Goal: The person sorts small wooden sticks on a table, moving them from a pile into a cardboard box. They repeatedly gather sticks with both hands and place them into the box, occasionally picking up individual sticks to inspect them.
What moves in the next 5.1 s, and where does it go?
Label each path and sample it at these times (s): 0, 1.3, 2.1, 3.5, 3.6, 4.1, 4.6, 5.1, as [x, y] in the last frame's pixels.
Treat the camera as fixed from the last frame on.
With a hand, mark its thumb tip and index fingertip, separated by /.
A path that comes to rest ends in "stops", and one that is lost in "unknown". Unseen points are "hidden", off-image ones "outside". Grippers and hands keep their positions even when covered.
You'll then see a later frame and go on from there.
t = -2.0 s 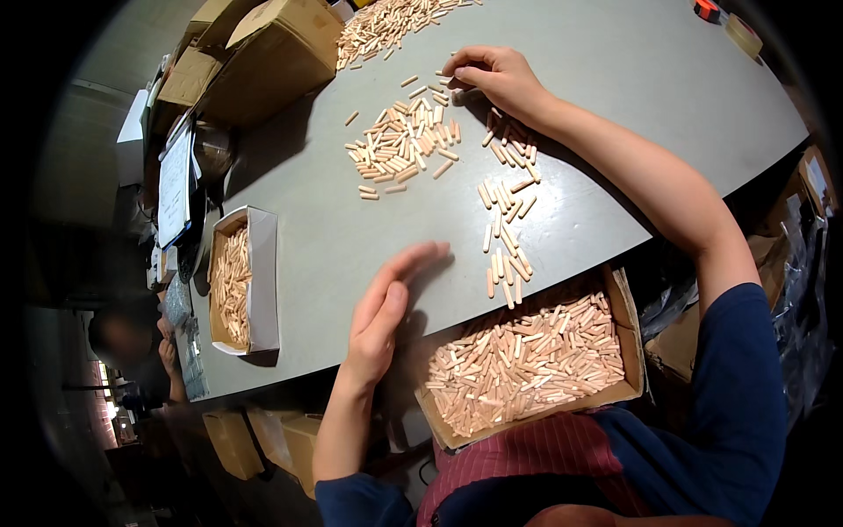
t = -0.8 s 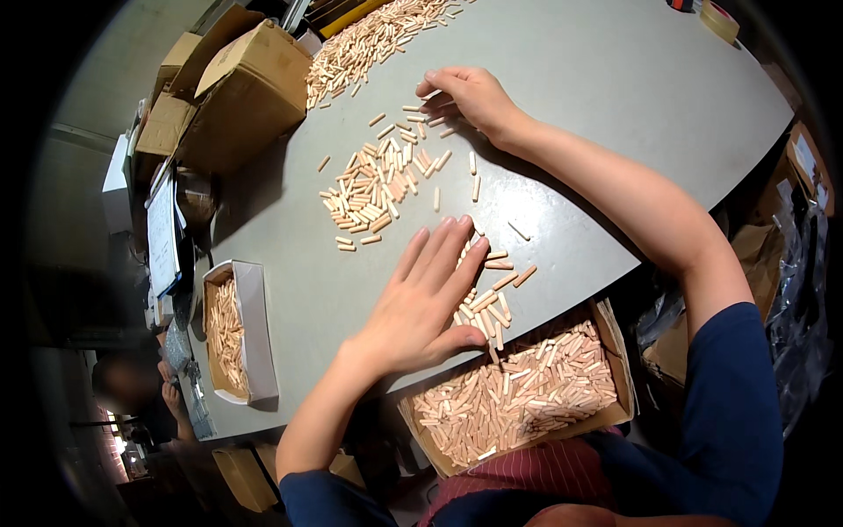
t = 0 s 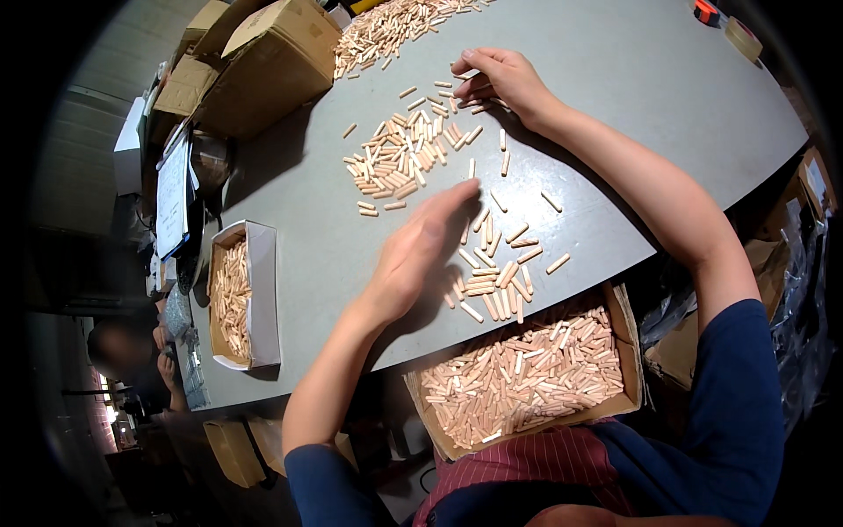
bunch of small wooden sticks: [498, 270] [528, 292] [529, 292] hidden hidden hidden hidden hidden
left hand: [440, 222]/[472, 189] [545, 271]/[570, 253] [542, 275]/[574, 259] [384, 187]/[347, 158] [401, 165]/[368, 136] [454, 149]/[441, 141] [228, 234]/[232, 226] [329, 191]/[311, 168]
right hand: [464, 55]/[455, 73] [449, 66]/[449, 88] [446, 71]/[446, 90] [492, 39]/[486, 42] [489, 50]/[484, 51] [482, 71]/[474, 68] [481, 78]/[469, 76] [475, 64]/[472, 53]

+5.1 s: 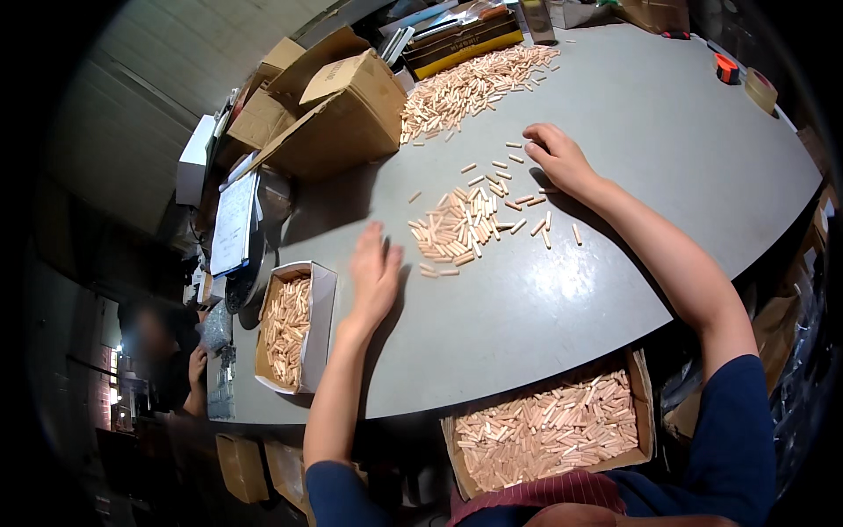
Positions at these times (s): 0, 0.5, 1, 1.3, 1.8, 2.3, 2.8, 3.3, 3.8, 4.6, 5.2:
bunch of small wooden sticks: [460, 223] [499, 227] [534, 269] [516, 284] [516, 284] [516, 284] [520, 275] [525, 273] [526, 278] [533, 280] [514, 279]
left hand: [394, 249]/[379, 225] [495, 199]/[502, 174] [524, 269]/[513, 222] [417, 321]/[416, 278] [384, 359]/[433, 317] [408, 366]/[443, 320] [536, 394]/[515, 327] [510, 347]/[499, 285] [537, 378]/[533, 306] [544, 252]/[541, 238] [295, 287]/[293, 277]
right hand: [528, 146]/[525, 135] [509, 172]/[505, 164] [504, 186]/[500, 178] [502, 187]/[502, 176] [501, 188]/[499, 169] [503, 187]/[503, 169] [503, 191]/[504, 174] [500, 194]/[502, 174] [500, 198]/[501, 177] [505, 157]/[512, 173] [508, 157]/[507, 163]

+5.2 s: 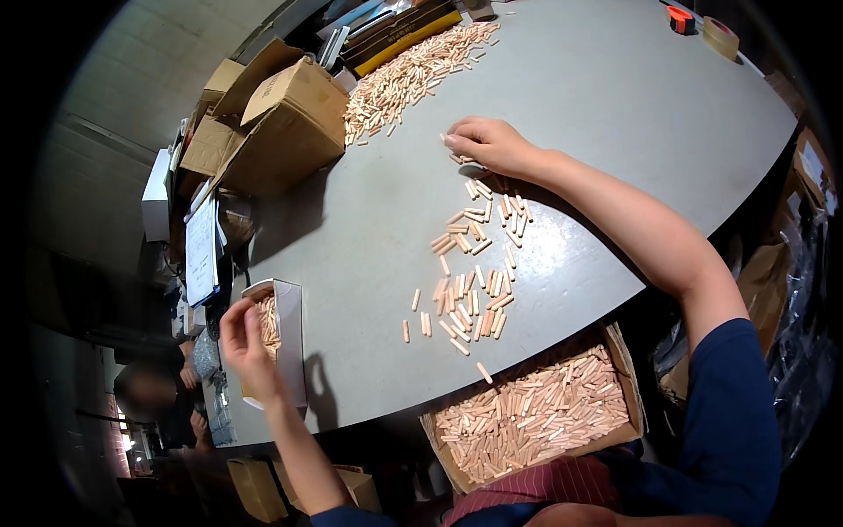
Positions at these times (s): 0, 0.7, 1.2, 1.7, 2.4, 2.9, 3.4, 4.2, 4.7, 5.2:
bunch of small wooden sticks: [474, 263] [492, 260] [470, 272] [470, 272] [482, 269] [474, 274] [480, 273] [492, 274] [490, 254] [490, 268]
left hand: [256, 308]/[253, 299] [525, 224]/[528, 209] [310, 290]/[304, 288] [405, 334]/[378, 291] [499, 348]/[465, 278] [421, 330]/[390, 284] [462, 342]/[454, 287] [457, 335]/[455, 317] [481, 311]/[475, 312] [272, 369]/[273, 371]
right hand: [448, 140]/[451, 145] [460, 137]/[454, 137] [466, 135]/[460, 127] [469, 130]/[465, 125] [462, 138]/[460, 129] [458, 139]/[459, 131] [457, 140]/[457, 132] [461, 144]/[458, 138] [466, 150]/[457, 146] [467, 150]/[458, 142]

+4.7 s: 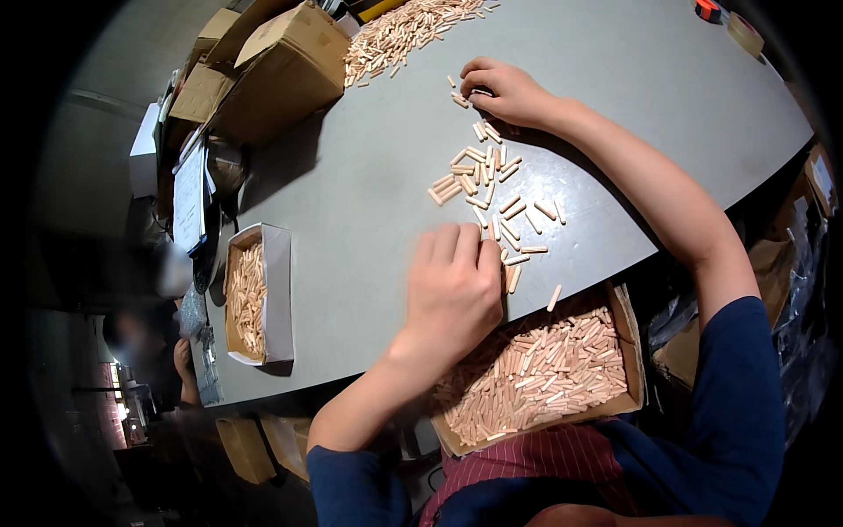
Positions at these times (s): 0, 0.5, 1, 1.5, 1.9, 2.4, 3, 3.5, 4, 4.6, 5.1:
bunch of small wooden sticks: [493, 204] [491, 219] [493, 209] [489, 187] [477, 165] [489, 150] [513, 168] [488, 228] [471, 240] stops
left hand: [483, 260]/[478, 261] [257, 322]/[258, 323] [520, 324]/[478, 231] [542, 302]/[553, 238] [466, 306]/[448, 242] [482, 139]/[432, 97] [511, 187]/[522, 137] [482, 308]/[464, 222] [405, 309]/[367, 262] [468, 325]/[420, 234] [477, 363]/[428, 253]
right hand: [473, 96]/[464, 91] [474, 96]/[465, 88] [462, 86]/[460, 59] [459, 94]/[460, 85] [475, 54]/[474, 67] [501, 37]/[494, 47] [476, 53]/[470, 71] [431, 171]/[426, 148] [464, 60]/[459, 85] [458, 72]/[454, 83] [458, 76]/[454, 81]

